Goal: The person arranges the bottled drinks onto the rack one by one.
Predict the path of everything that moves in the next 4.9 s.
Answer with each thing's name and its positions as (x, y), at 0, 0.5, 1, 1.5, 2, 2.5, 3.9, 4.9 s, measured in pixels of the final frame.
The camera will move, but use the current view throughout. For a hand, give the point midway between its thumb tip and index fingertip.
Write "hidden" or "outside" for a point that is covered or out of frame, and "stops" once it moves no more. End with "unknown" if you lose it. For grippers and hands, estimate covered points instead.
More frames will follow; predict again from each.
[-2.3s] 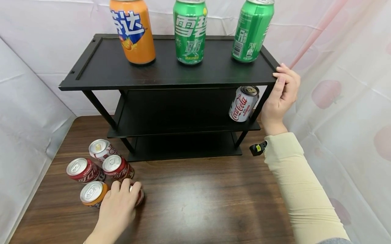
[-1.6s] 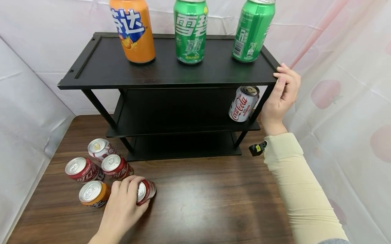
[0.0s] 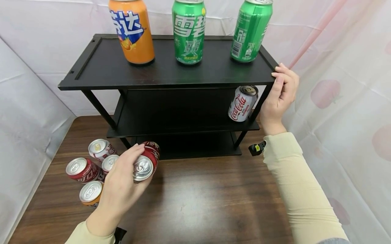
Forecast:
red Coca-Cola can: (146, 161) (151, 148) (155, 138) (162, 128) (170, 119) (178, 115) (191, 104) (191, 104)
left hand: (144, 159) (150, 150) (154, 137) (161, 127) (170, 116) (178, 111) (192, 100) (192, 98)

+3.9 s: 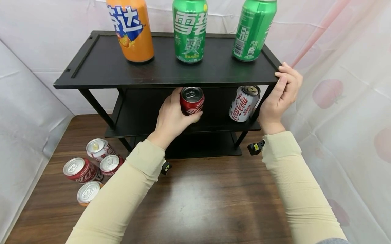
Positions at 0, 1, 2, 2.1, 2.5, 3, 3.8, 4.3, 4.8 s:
left hand: (192, 100) (193, 97) (189, 97) (189, 98) (189, 97) (188, 100) (181, 117) (176, 124) (172, 133)

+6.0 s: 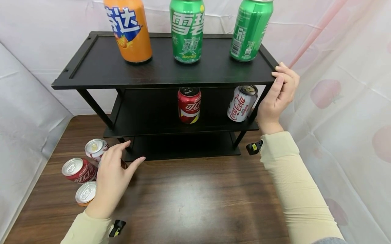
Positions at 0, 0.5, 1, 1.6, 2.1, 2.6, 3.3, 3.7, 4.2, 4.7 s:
left hand: (134, 151) (119, 164) (115, 168) (117, 166) (117, 166) (118, 167) (119, 165) (117, 162) (112, 161) (112, 160)

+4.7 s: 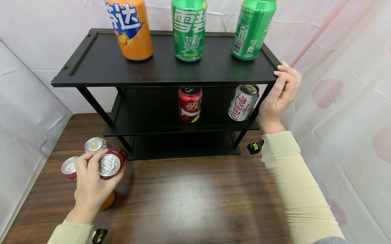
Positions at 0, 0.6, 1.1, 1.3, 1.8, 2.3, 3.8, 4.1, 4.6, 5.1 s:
red Coca-Cola can: (112, 163) (116, 162) (117, 160) (116, 159) (116, 154) (115, 148) (123, 123) (124, 118) (129, 110) (134, 107)
left hand: (112, 159) (114, 158) (117, 155) (116, 153) (116, 149) (115, 140) (125, 120) (126, 114) (130, 104) (133, 98)

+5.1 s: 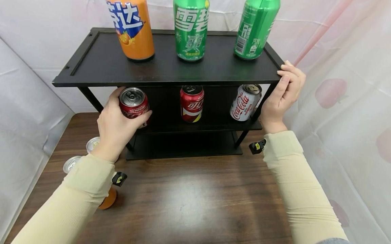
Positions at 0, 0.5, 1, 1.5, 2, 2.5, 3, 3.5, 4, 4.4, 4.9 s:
left hand: (134, 98) (136, 96) (138, 95) (137, 94) (136, 95) (131, 101) (125, 121) (124, 143) (132, 162) (133, 170) (131, 177)

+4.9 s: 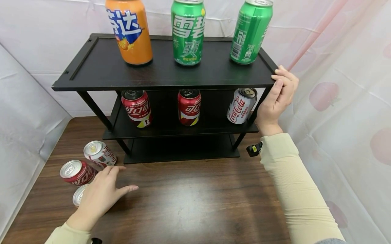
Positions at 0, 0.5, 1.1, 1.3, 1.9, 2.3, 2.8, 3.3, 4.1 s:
orange Fanta can: (82, 197) (82, 197) (82, 197) (82, 197) (82, 197) (82, 197) (95, 200) (97, 199) (100, 198)
left hand: (129, 180) (126, 188) (121, 186) (120, 186) (114, 187) (111, 188) (107, 191) (101, 195) (93, 198)

